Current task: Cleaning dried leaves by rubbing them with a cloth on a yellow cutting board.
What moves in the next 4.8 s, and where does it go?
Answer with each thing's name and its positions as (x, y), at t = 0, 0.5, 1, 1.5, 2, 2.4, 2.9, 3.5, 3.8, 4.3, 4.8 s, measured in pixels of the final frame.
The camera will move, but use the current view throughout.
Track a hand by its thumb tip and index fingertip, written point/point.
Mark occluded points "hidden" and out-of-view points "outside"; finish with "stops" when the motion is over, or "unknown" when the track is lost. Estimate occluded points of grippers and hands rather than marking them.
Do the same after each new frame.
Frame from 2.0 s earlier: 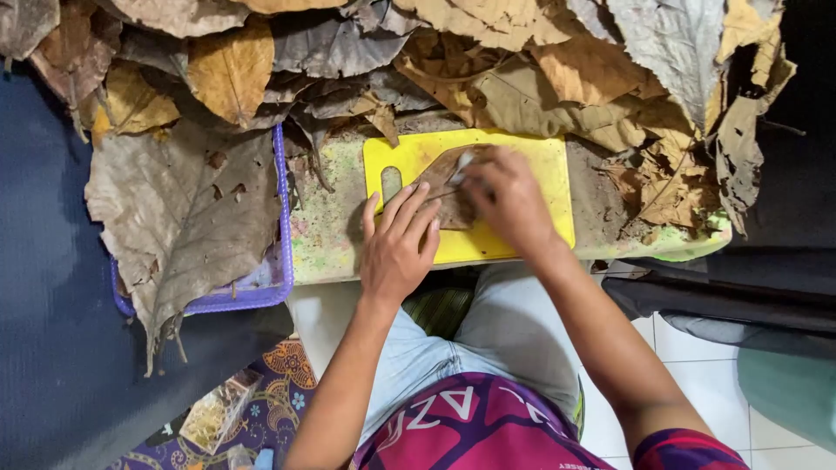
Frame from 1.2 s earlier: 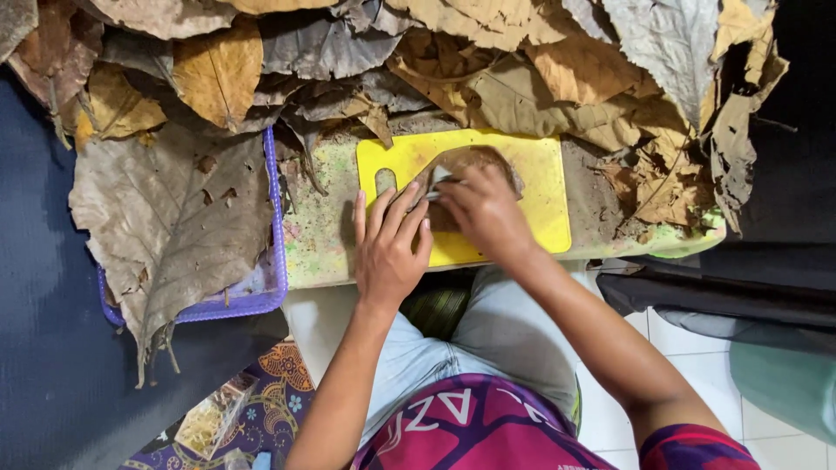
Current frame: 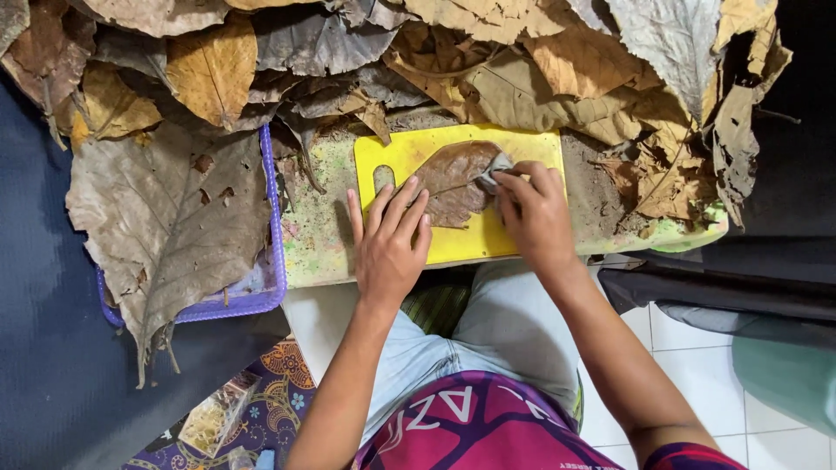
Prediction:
small gray cloth: (494, 174) (504, 178) (433, 208) (445, 205) (475, 192) (479, 177) (501, 160) (531, 161) (530, 162) (486, 177) (476, 171)
small reddish-brown dried leaf: (452, 183) (457, 182) (464, 180) (464, 182) (455, 185) (453, 185) (454, 183) (466, 237) (453, 191) (454, 197) (454, 200)
left hand: (425, 213)/(426, 193) (428, 213)/(426, 190) (424, 223)/(424, 183) (426, 222)/(429, 199) (423, 222)/(426, 199) (424, 218)/(427, 197) (421, 218)/(424, 194) (422, 260)/(428, 254) (419, 188)/(409, 174) (422, 207)/(423, 194) (421, 212)/(422, 200)
right hand: (499, 190)/(496, 179) (508, 195)/(504, 184) (440, 220)/(434, 216) (452, 217)/(445, 208) (485, 205)/(477, 194) (491, 192)/(481, 185) (510, 173)/(507, 162) (537, 171)/(528, 164) (530, 178)/(530, 164) (497, 192)/(491, 186) (483, 184)/(476, 176)

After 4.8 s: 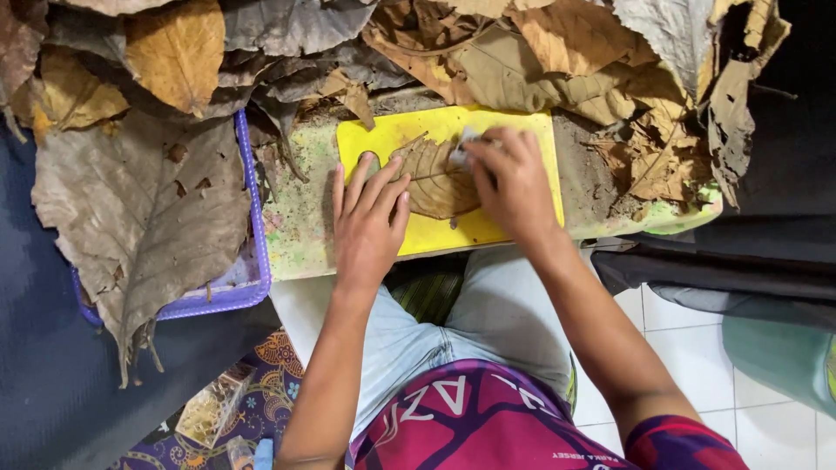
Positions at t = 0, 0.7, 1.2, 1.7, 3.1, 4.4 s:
small gray cloth: (464, 146) (434, 158) (430, 145) (434, 148) (483, 153) (431, 184)
left hand: (406, 191)/(407, 178) (411, 190)/(408, 176) (414, 191)/(413, 179) (410, 189)/(411, 176) (412, 189)/(409, 170) (409, 209)/(411, 168)
right hand: (471, 160)/(464, 151) (442, 170)/(436, 167) (442, 160)/(434, 152) (443, 162)/(436, 154) (485, 165)/(483, 152) (439, 197)/(435, 191)

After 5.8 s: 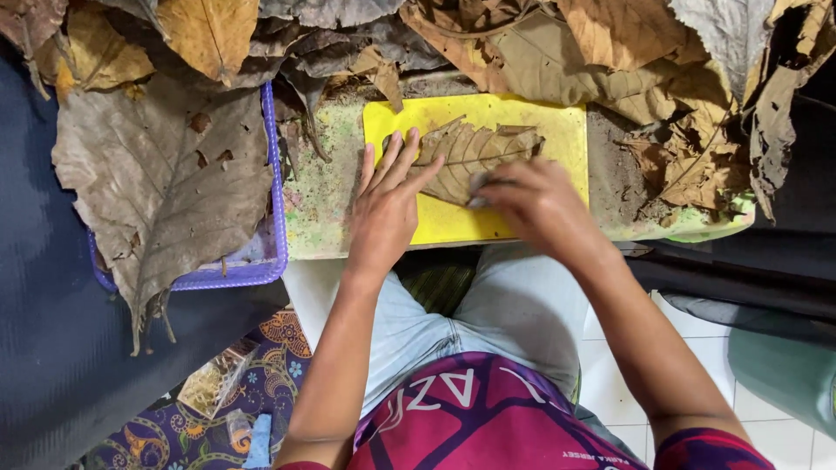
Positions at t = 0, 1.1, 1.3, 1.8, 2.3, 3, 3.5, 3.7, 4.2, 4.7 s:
small gray cloth: (478, 189) (551, 137) (556, 128) (556, 128) (558, 125) (560, 125) (562, 130) (570, 128) (586, 140) (586, 140)
small reddish-brown dried leaf: (473, 161) (470, 163) (471, 156) (476, 173) (409, 139) (200, 186) stops
left hand: (410, 185)/(441, 155) (407, 183)/(438, 159) (434, 195)/(438, 159) (420, 190)/(415, 194) (374, 171)/(361, 134) (259, 195)/(230, 159) (274, 162)/(259, 133) (416, 108)/(418, 77) outside outside
right hand: (495, 200)/(482, 198) (556, 145)/(548, 139) (555, 141)/(552, 132) (554, 143)/(550, 133) (552, 141)/(550, 130) (556, 140)/(553, 129) (552, 130)/(567, 101) (557, 112)/(568, 92) outside outside

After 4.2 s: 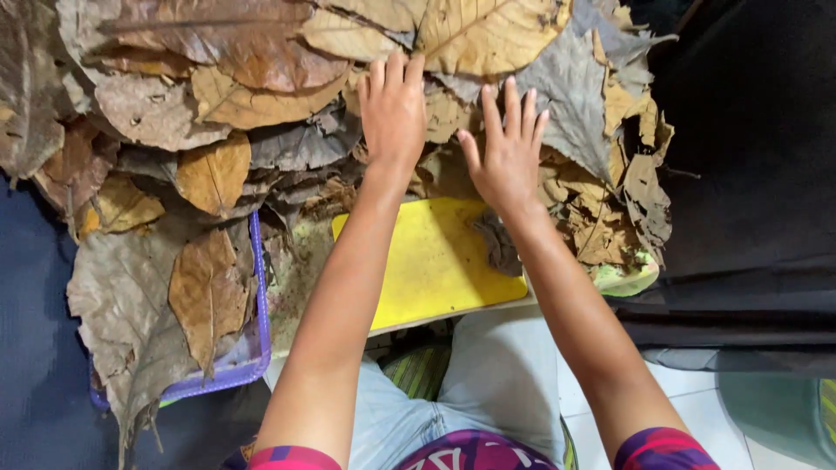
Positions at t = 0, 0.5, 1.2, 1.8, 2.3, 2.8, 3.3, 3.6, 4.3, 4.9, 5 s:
small gray cloth: (498, 243) (498, 243) (490, 255) (411, 276) (412, 258) (392, 261) (388, 266) (392, 275) (390, 264) (376, 287) (364, 301)
broad tan oval leaf with small holes: (491, 26) (449, 79) (412, 287) (417, 292) (423, 294) stops
left hand: (416, 83)/(416, 55) (383, 143)/(378, 132) (345, 317)/(349, 303) (374, 318)/(369, 302) (375, 321)/(374, 305) (374, 319)/(373, 303) (375, 319)/(374, 303) (376, 318)/(374, 304) (375, 317)/(369, 305) (371, 319)/(360, 311) (370, 318)/(358, 313)
right hand: (461, 131)/(489, 87) (450, 142)/(476, 106) (484, 279)/(488, 257) (427, 293)/(418, 276) (419, 274)/(418, 268) (399, 275)/(397, 269) (392, 267)/(395, 259) (391, 276)/(395, 270) (392, 263)/(398, 259) (376, 289)/(375, 280) (373, 312)/(371, 301)

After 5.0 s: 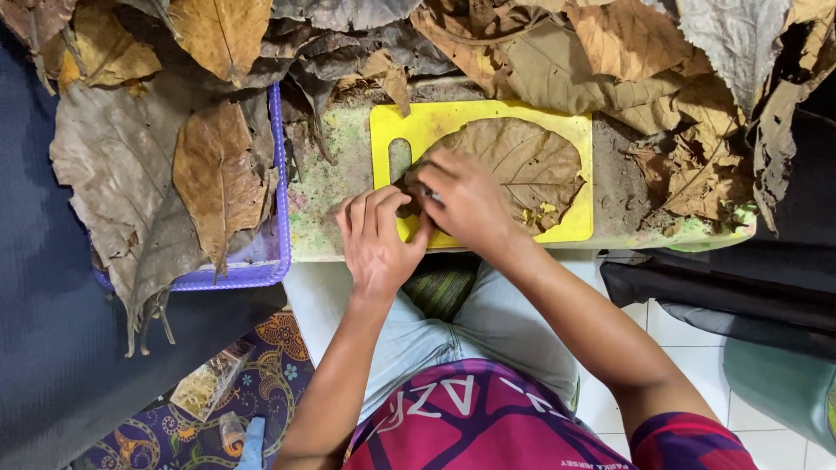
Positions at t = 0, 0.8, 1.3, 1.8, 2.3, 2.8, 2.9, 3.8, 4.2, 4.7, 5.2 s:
small gray cloth: (417, 180) (472, 152) (474, 146) (471, 166) (481, 180) (509, 173) (550, 148) (568, 160) (536, 176) (585, 177) (578, 170)
broad tan oval leaf with small holes: (499, 179) (485, 183) (487, 183) (488, 185) (488, 182) (482, 185) (479, 185) (485, 176) (487, 161) (494, 155) (491, 152)
left hand: (420, 202)/(408, 193) (421, 202)/(422, 193) (420, 204)/(422, 195) (420, 201)/(423, 192) (419, 199)/(422, 190) (418, 199)/(421, 190) (418, 199)/(421, 190) (418, 196)/(422, 184) (414, 193)/(420, 170) (447, 196)/(441, 160) (445, 194)/(440, 159)
right hand: (419, 195)/(420, 181) (474, 154)/(481, 150) (464, 160)/(479, 150) (465, 181)/(479, 174) (478, 193)/(484, 179) (505, 180)/(513, 174) (542, 152)/(556, 148) (558, 164)/(565, 159) (528, 187)/(533, 179) (577, 181)/(583, 174) (575, 173)/(584, 169)

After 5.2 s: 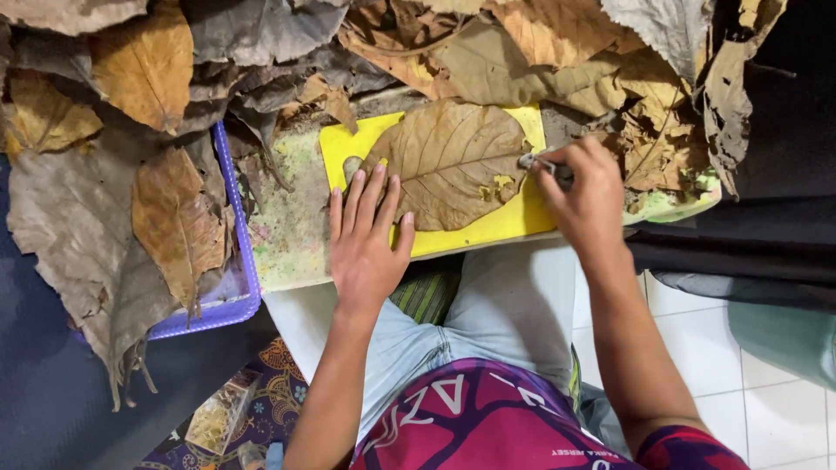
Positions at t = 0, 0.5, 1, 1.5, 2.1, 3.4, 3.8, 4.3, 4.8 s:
small gray cloth: (541, 164) (453, 191) (431, 199) (445, 195) (430, 202) (419, 207) (385, 188) (549, 163) (534, 181)
broad tan oval leaf with small holes: (447, 163) (442, 162) (448, 164) (447, 165) (453, 165) (452, 164) (451, 161) (447, 165) (432, 205)
left hand: (409, 210)/(398, 177) (410, 212)/(398, 176) (411, 214)/(400, 175) (409, 209)/(402, 171) (392, 202)/(393, 163) (370, 202)/(371, 154) (358, 191)/(368, 151) (421, 223)/(403, 182) (405, 270)/(385, 230)
right hand: (539, 168)/(547, 163) (450, 199)/(456, 189) (429, 203)/(429, 193) (446, 201)/(448, 193) (431, 205)/(434, 200) (413, 214)/(416, 202) (385, 199)/(387, 183) (546, 160)/(549, 155) (507, 191)/(510, 144)

